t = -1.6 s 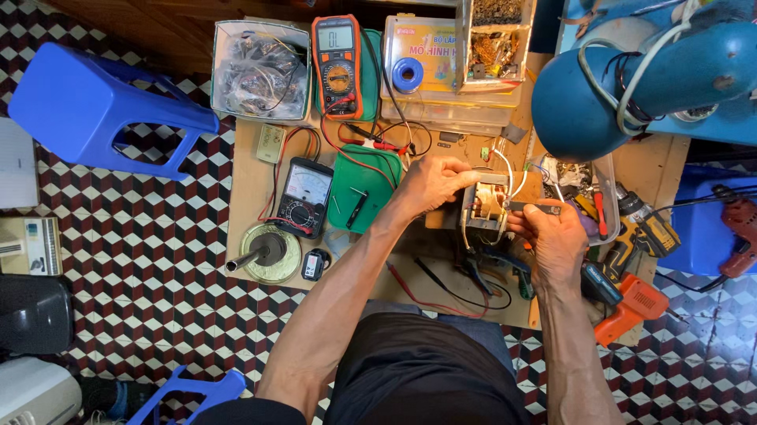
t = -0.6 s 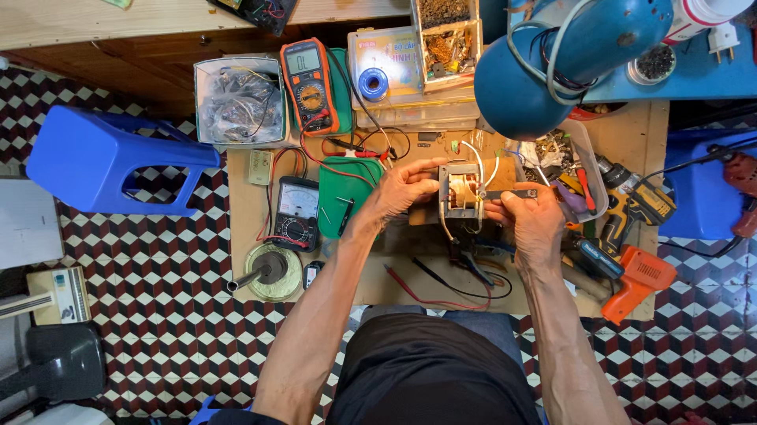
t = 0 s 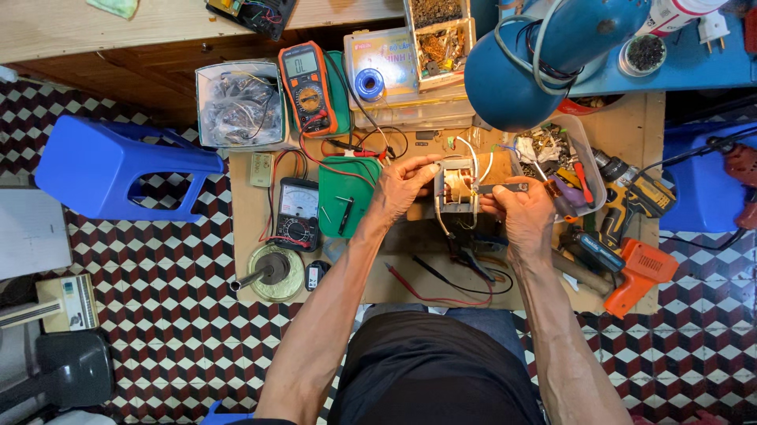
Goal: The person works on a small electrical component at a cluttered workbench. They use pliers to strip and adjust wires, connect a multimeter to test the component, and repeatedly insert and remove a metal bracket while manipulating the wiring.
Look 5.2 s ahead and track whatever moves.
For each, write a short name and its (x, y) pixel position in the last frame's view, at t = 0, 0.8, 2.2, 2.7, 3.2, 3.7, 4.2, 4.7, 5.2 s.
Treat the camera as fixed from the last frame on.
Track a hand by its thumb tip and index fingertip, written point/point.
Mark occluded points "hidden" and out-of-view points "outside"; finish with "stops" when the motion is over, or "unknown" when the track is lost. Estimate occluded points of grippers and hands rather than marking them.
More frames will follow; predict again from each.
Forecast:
small transformer with white wires: (457, 187) (453, 187) (478, 182) hidden hidden hidden hidden hidden hidden
dark flat metal strip: (503, 189) (491, 185) (464, 188) (474, 190) stops
hammer with wooden handle: (580, 273) (580, 273) (580, 273) (580, 273) (581, 261) (560, 242) (570, 237) (565, 239) (561, 240)
left hand: (434, 168)/(440, 157) (428, 169)/(434, 158) (490, 187)/(497, 163) (490, 189)/(490, 172) (488, 188)/(486, 172) stops
right hand: (500, 186)/(508, 178) (497, 185)/(504, 177) (521, 168)/(498, 166) (549, 234)/(555, 223) (541, 250)/(548, 236) (548, 223)/(542, 223) (556, 212)/(551, 208) (553, 214)/(547, 214) (540, 218)/(532, 218)

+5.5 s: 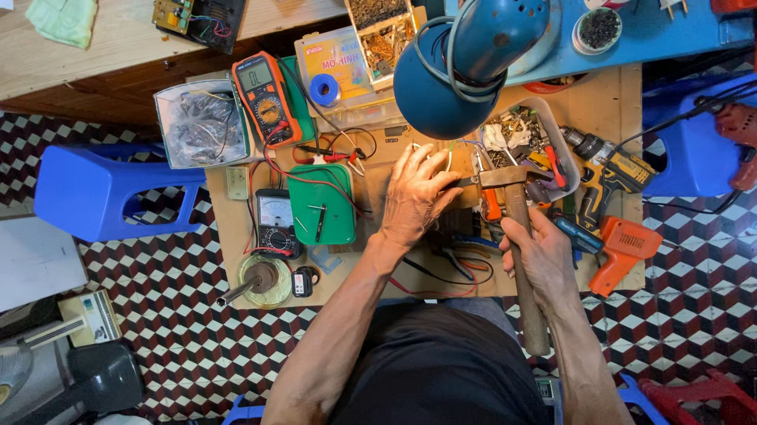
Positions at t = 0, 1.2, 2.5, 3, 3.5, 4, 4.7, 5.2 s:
small transformer with white wires: hidden (418, 193) (415, 191) (411, 190) (407, 189) (408, 189) (407, 184) (406, 181)
dark flat metal strip: (465, 182) (473, 184) (473, 184) (465, 191) (443, 188) (441, 189) (434, 179) (430, 182)
hammer with wooden handle: (522, 246) (511, 218) hidden (510, 245) stops
left hand: (456, 194)/(453, 174) (394, 190)/(394, 181) (395, 181)/(396, 176) (393, 180)/(393, 170) (389, 181)/(386, 169) (389, 180)/(386, 168) (416, 195)/(378, 166) (435, 193)/(371, 153)
right hand: (506, 221)/(503, 216) (505, 230)/(511, 206) (495, 183)/(489, 179) (470, 186)/(471, 184) (455, 180)/(455, 180) (455, 182)/(451, 182) (447, 173)/(444, 176) (443, 175)/(441, 177)

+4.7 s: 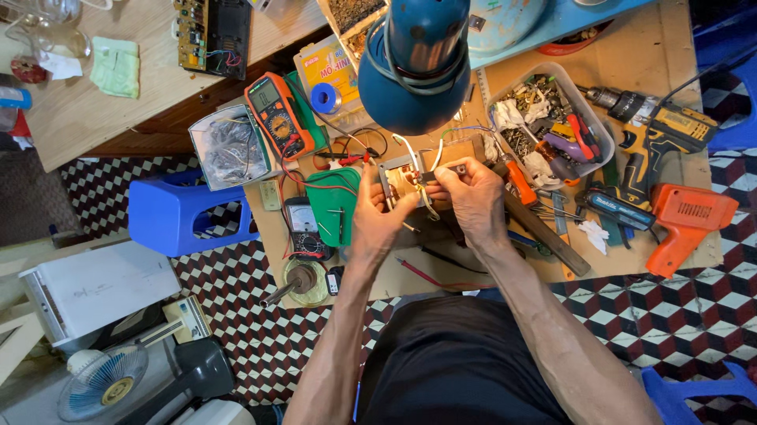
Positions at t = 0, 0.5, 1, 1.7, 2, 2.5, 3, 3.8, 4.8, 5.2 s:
small transformer with white wires: (403, 184) (401, 181) (399, 176) (412, 180) (422, 184) (434, 183) (431, 186) (421, 190) (424, 175) (424, 170)
dark flat metal strip: (440, 174) (436, 177) (415, 182) (452, 182) (461, 181) (475, 180) (489, 178) hidden hidden hidden
crumpled white tissue: (594, 235) (594, 235) (594, 235) (594, 235) (594, 235) (594, 235) (594, 235) (594, 235) (594, 235) (549, 217)
left hand: (409, 195)/(376, 168) (431, 191)/(365, 158) (407, 193)/(377, 157) (430, 202)/(382, 159) (448, 205)/(393, 162) (457, 203)/(405, 162) (459, 203)/(402, 166) (402, 190)/(407, 185) (450, 175)/(391, 164) (447, 180)/(390, 145)
right hand: (441, 168)/(439, 172) (435, 172)/(436, 173) (401, 189)/(409, 172) (465, 150)/(452, 160) (454, 161)/(445, 150) (451, 173)/(455, 156) (451, 172)/(458, 160) (436, 186)/(434, 174) (468, 199)/(470, 201) (551, 193)/(540, 193)

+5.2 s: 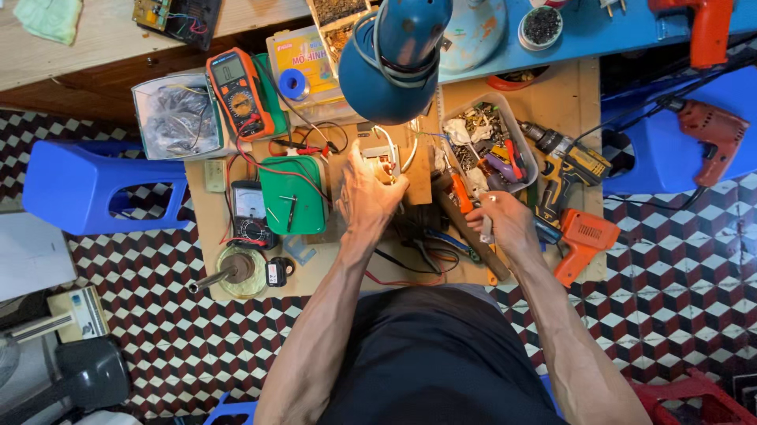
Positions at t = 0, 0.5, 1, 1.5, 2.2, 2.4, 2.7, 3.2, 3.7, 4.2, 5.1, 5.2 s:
small transformer with white wires: (381, 166) (355, 180) (362, 176) (358, 180) (364, 179) (363, 177) (361, 177) (365, 170) (364, 169) (364, 171) (365, 184) (367, 183)
knife with orange handle: (492, 233) (492, 233) (492, 233) (492, 233) (492, 233) (493, 233) (531, 251) (437, 183) (426, 170) (424, 170) (396, 163) (393, 163)
crumpled white tissue: (486, 227) (518, 244) (518, 244) (519, 254) hidden hidden hidden (523, 249) stops
left hand: (401, 177)/(351, 140) (382, 185)/(326, 156) (383, 184)/(329, 154) (382, 189)/(330, 156) (390, 196)/(325, 155) (389, 198)/(325, 155) (389, 193)/(320, 154) (391, 188)/(330, 147) (390, 187)/(333, 147) (391, 189)/(333, 147) (369, 158)/(355, 157) (372, 157)/(364, 162)
right hand: (488, 198)/(480, 199) (465, 185)/(465, 184) (500, 246)/(502, 249) (518, 258)/(528, 261) (476, 238)/(490, 243) (482, 239)/(487, 237) (504, 250)/(506, 240) (412, 167)/(404, 149) (394, 151)/(381, 144) (395, 152)/(383, 143) (394, 156)/(395, 170) (394, 156)/(396, 170)

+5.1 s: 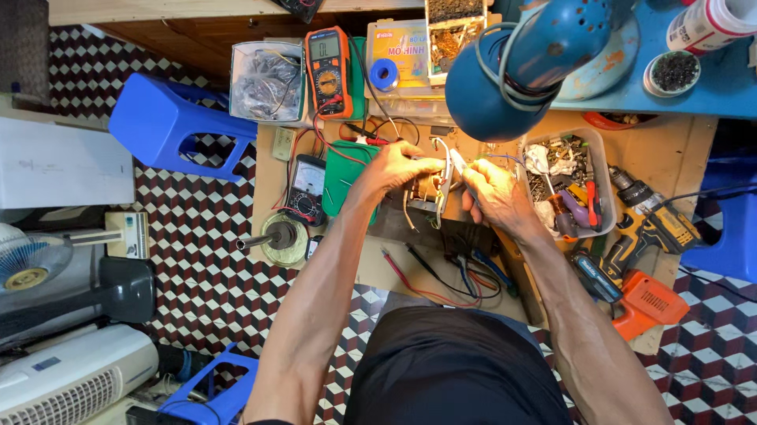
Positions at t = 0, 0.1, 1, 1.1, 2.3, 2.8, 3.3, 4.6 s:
small transformer with white wires: (426, 189) (428, 189) (425, 190) (427, 190) (437, 185) (443, 185) stops
knife with orange handle: (475, 187) (462, 186) (429, 185) (430, 184) (489, 206) (498, 239) (476, 259) (496, 262)
left hand: (438, 165)/(423, 158) (442, 165)/(431, 166) (439, 165)/(434, 164) (441, 166)/(436, 163) (457, 208)/(409, 150) (456, 202)/(453, 183) (453, 204)/(453, 184) (460, 205)/(453, 182)
right hand: (467, 172)/(464, 186) (468, 172)/(464, 186) (458, 173)/(458, 188) (453, 175)/(453, 188) (467, 188)/(459, 179) (459, 187)/(455, 202) (464, 189)/(455, 206) (473, 204)/(463, 183)

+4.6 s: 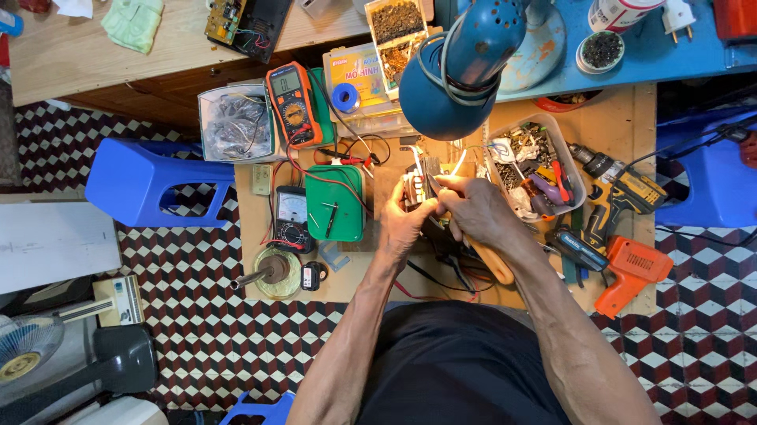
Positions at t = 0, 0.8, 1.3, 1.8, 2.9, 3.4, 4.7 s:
small transformer with white wires: (419, 187) (417, 187) (415, 186) (404, 192) (402, 198) stops
dark flat metal strip: hidden hidden hidden hidden (470, 193) (486, 185) (473, 212)
knife with orange handle: (467, 229) (457, 215) (452, 207) hidden (523, 257) hidden hidden
light grey flat metal strip: hidden hidden (435, 197) (459, 187) (351, 217) (362, 217) (346, 207)
left hand: (436, 200)/(426, 181) (441, 203)/(395, 170) (440, 211)/(395, 171) (433, 218)/(384, 174) (352, 225)/(352, 224) (360, 227)/(365, 225) (410, 243)/(399, 214)
right hand: (447, 197)/(435, 179) (441, 194)/(448, 215) (438, 188)/(443, 203) (467, 186)/(466, 200) (509, 248)/(508, 241) (476, 204)/(494, 205) (490, 217)/(488, 214)

